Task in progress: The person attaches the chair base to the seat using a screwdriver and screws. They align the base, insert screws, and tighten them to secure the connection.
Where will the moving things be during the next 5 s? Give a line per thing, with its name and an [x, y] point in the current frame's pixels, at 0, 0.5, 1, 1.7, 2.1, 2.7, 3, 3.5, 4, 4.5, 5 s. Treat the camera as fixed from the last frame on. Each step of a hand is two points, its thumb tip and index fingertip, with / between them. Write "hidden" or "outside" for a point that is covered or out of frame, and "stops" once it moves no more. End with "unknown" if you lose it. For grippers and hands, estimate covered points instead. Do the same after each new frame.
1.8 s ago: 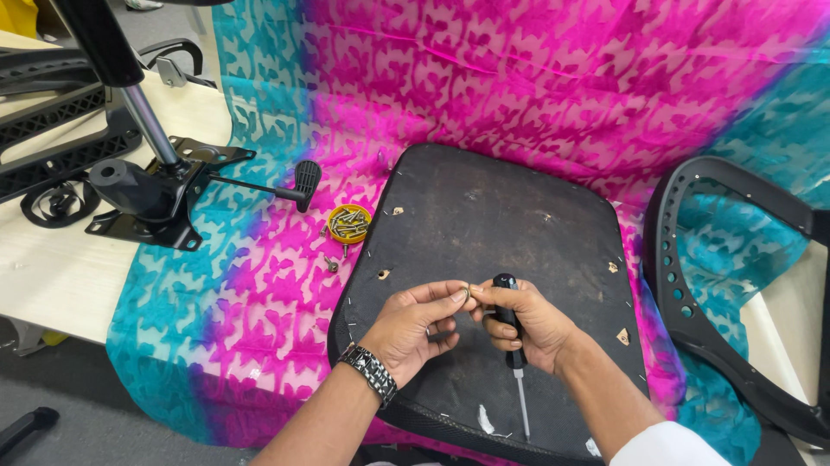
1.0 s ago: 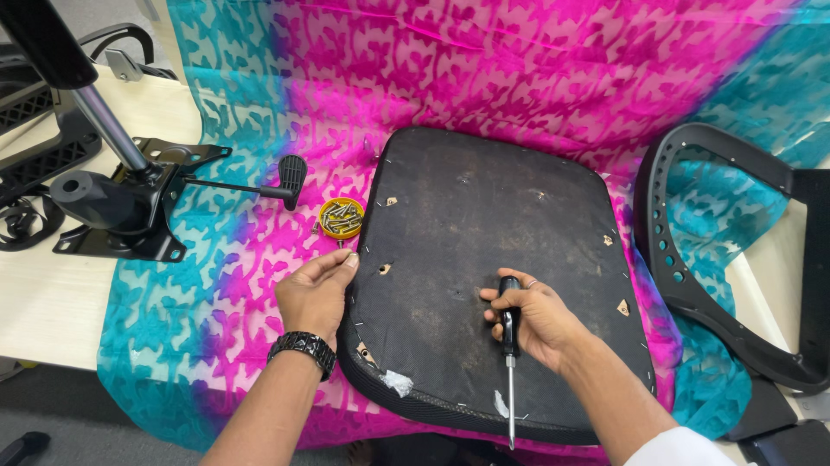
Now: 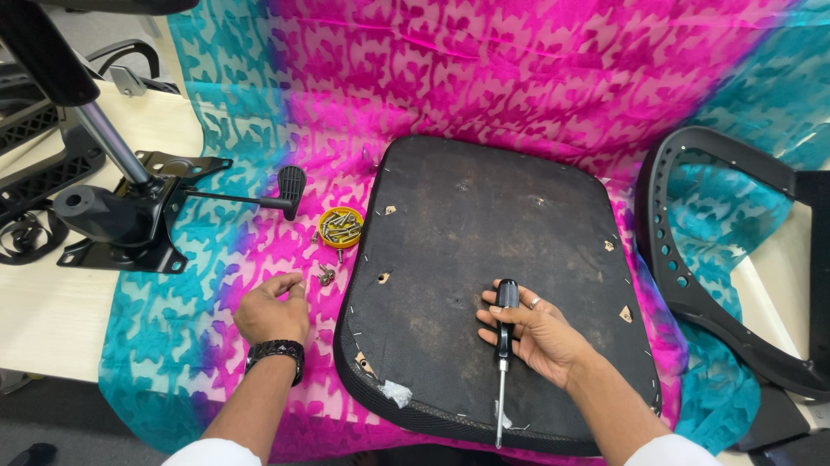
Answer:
black-handled screwdriver: [504, 352] [534, 338] [533, 337] [489, 324] [471, 320] stops
black wheeled chair base with gas lift and mounting plate: [86, 107] [86, 107] [86, 107] [86, 107] [86, 107] [86, 107] [86, 107] [74, 107] [76, 115] [77, 126] [31, 95]
left hand: [299, 283]/[294, 277] [321, 286]/[317, 279] [398, 285]/[391, 296] [319, 249]/[331, 270] [260, 230]/[250, 270] [130, 173]/[136, 193] [118, 106]/[33, 87] [101, 70]/[69, 65] [106, 98]/[73, 77] [109, 114]/[86, 99] [72, 69]/[40, 52]
right hand: [493, 304]/[493, 284] [503, 267]/[490, 287] [484, 281]/[484, 294] [458, 264]/[461, 276] [440, 265]/[443, 276] stops

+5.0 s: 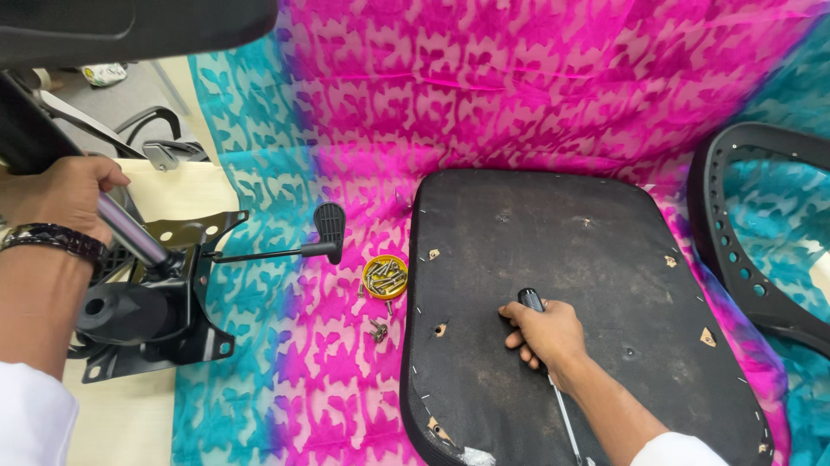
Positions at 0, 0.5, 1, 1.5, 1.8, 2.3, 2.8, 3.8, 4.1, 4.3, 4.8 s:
black-handled screwdriver: [547, 370] [561, 378] [716, 413] [757, 438] [766, 440] [771, 444] [773, 446] [763, 442] [759, 441] [758, 441] [749, 433]
black wheeled chair base with gas lift and mounting plate: [93, 199] [201, 173] [471, 170] [588, 186] [608, 185] [619, 191] [610, 190] [594, 184] [572, 179] stops
left hand: [128, 168]/[99, 158] [239, 127]/[203, 120] [518, 140]/[486, 125] [640, 164]/[617, 130] [660, 169]/[639, 138] [669, 172]/[647, 149] [655, 174]/[633, 153] [592, 257]/[547, 202] [531, 292]/[517, 280] [520, 303]/[516, 294] [508, 347]/[486, 320]
right hand: [506, 312]/[512, 328] [518, 321]/[524, 325] [665, 341]/[679, 349] [700, 372]/[699, 374] [707, 375]/[707, 378] [714, 379]/[718, 380] [712, 378]/[711, 381] [702, 374]/[704, 375] [696, 373]/[698, 375] [694, 375]/[697, 377] [686, 373]/[691, 376]

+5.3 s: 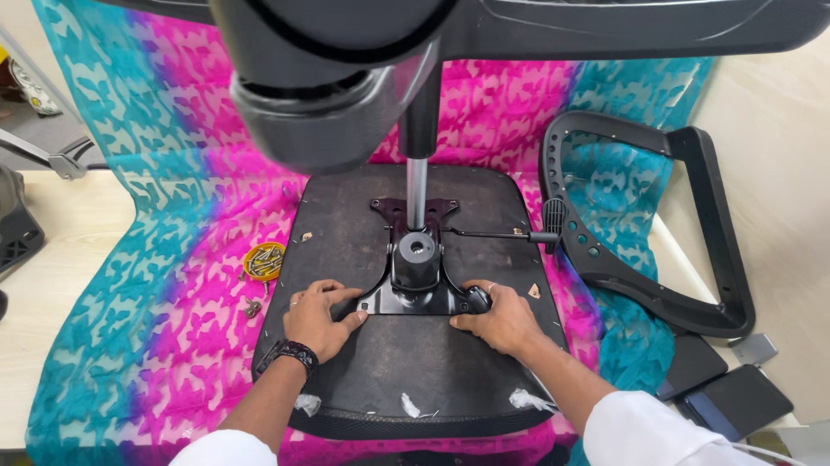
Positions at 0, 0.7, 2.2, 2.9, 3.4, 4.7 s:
right hand: [456, 325]/[469, 290] [467, 322]/[474, 300] [456, 288]/[472, 298] stops

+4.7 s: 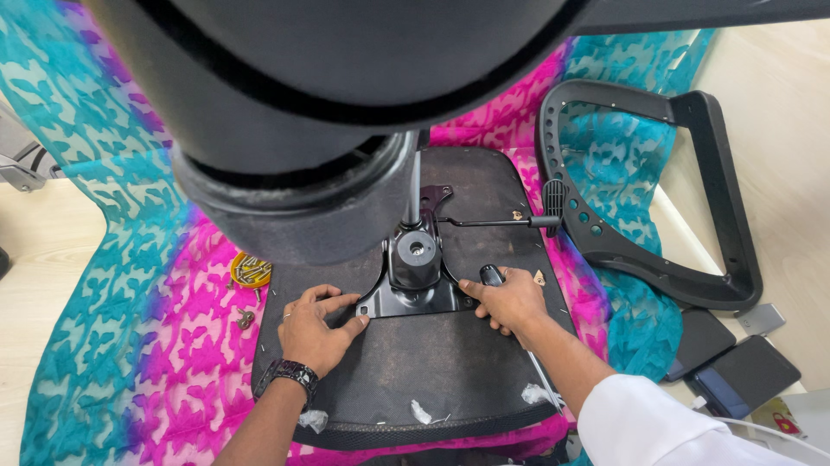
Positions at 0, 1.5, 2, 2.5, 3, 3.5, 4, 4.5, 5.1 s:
right hand: [461, 285]/[479, 297] [472, 295]/[478, 299] stops

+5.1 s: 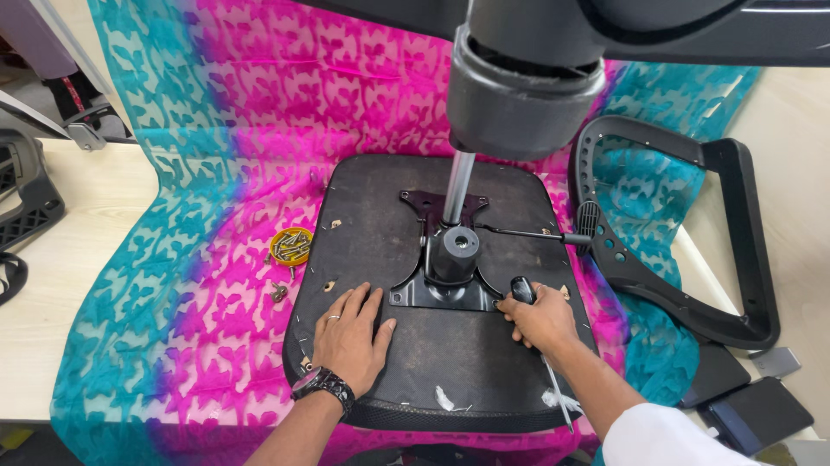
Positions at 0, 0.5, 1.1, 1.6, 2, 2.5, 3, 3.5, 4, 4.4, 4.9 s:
black-handled screwdriver: [542, 347] [541, 351] [543, 354] [543, 351] [542, 352] [546, 349] [543, 347] [551, 344] [577, 293] [567, 262] [497, 199]
left hand: [389, 322]/[375, 290] [387, 325]/[378, 293] [388, 325]/[385, 297] [387, 327]/[384, 297] [387, 328]/[383, 299] [389, 326]/[385, 297] [386, 323]/[382, 294] [382, 312]/[380, 291] [339, 291]/[319, 276] [319, 272]/[275, 300] [312, 260]/[278, 301]
right hand: [501, 305]/[508, 308] [495, 307]/[508, 308] [499, 310]/[510, 303] [497, 307]/[508, 308] [497, 308]/[508, 309] [514, 300]/[519, 301] [507, 302]/[511, 303] [509, 301]/[512, 303] [536, 278]/[575, 267] [543, 236]/[554, 234] [448, 177]/[467, 142]

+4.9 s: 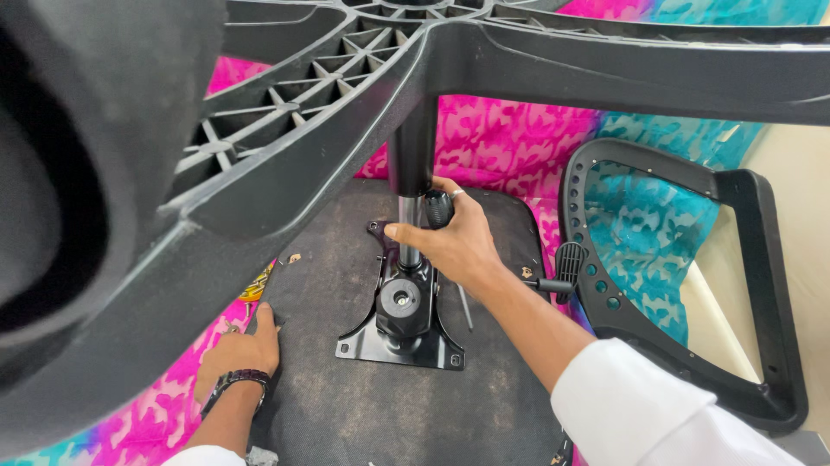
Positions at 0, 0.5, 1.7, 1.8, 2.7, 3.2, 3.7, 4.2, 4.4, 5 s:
black-handled screwdriver: [450, 252] [439, 244] [441, 269] [441, 269] [506, 333] [536, 347] [537, 327] stops
left hand: [265, 305]/[232, 345] [263, 307]/[239, 351] [258, 308]/[233, 345] [260, 308]/[236, 347] [351, 302]/[345, 302] [399, 358]/[358, 326] [397, 345]/[362, 320] stops
right hand: [390, 229]/[418, 186] [384, 204]/[394, 197] [387, 213]/[395, 204] [386, 215]/[393, 207] [449, 285]/[459, 261] [493, 306]/[510, 283] [501, 293]/[514, 282] stops

